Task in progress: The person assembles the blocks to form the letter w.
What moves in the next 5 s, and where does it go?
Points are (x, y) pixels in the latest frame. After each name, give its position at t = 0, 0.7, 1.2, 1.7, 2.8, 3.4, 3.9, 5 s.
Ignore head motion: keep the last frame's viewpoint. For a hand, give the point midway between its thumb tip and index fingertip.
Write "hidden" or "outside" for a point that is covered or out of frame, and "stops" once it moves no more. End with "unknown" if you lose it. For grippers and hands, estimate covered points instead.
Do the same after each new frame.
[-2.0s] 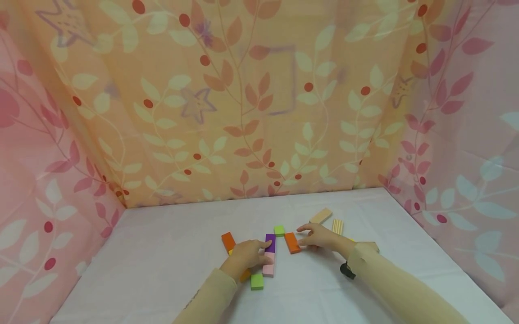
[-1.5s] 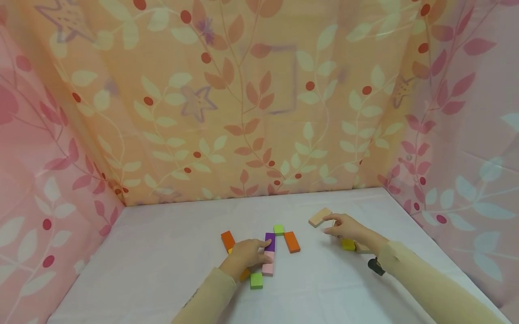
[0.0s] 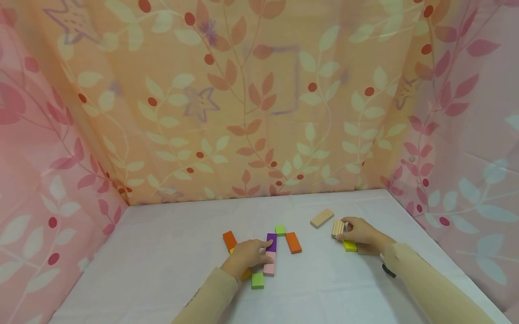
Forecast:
striped wooden block: (338, 229) (328, 238) (321, 247) (309, 265) (301, 262) stops
left hand: (271, 254) (271, 254) (272, 254) (271, 253) (271, 254) (272, 255) (279, 252) (298, 256)
right hand: (338, 231) (327, 242) (320, 250) (309, 268) (301, 268) (300, 267) (323, 251) (348, 249)

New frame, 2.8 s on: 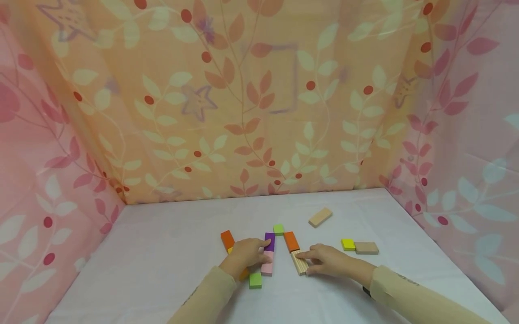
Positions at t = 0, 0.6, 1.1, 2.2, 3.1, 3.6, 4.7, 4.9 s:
small yellow square block: (348, 244) (348, 244) hidden (344, 244) (321, 278) (316, 277) stops
left hand: (269, 254) (270, 254) (277, 252) (296, 256) stops
right hand: (299, 268) (298, 267) (321, 251) (346, 248) (322, 283) (317, 283) (325, 246) (330, 237)

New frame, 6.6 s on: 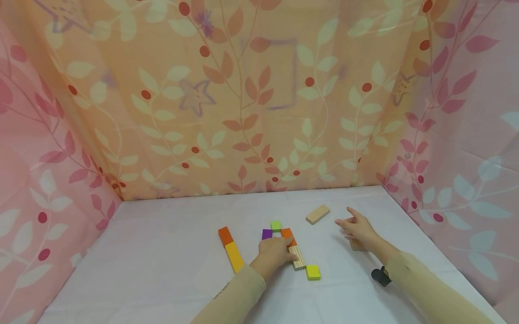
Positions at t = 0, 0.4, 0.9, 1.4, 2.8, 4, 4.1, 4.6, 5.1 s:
long plain wooden block: (318, 213) (318, 213) (318, 214) (318, 214) (323, 245) (322, 251) stops
right hand: (343, 216) (329, 215) (320, 215) (320, 217) (324, 241) (325, 244) (329, 240) (354, 242) (365, 247)

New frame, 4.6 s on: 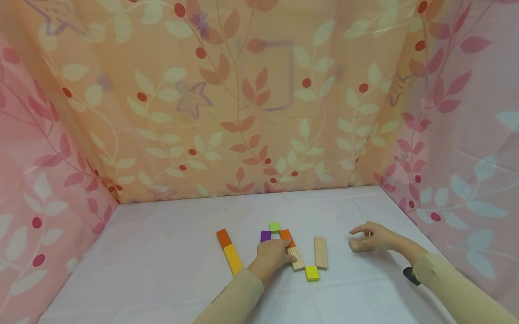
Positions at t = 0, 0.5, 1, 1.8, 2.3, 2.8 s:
short plain wooden block: (358, 245) (360, 244) (343, 232) (328, 230) stops
right hand: (353, 243) (364, 247) (346, 236) (332, 229) (336, 231) (329, 225)

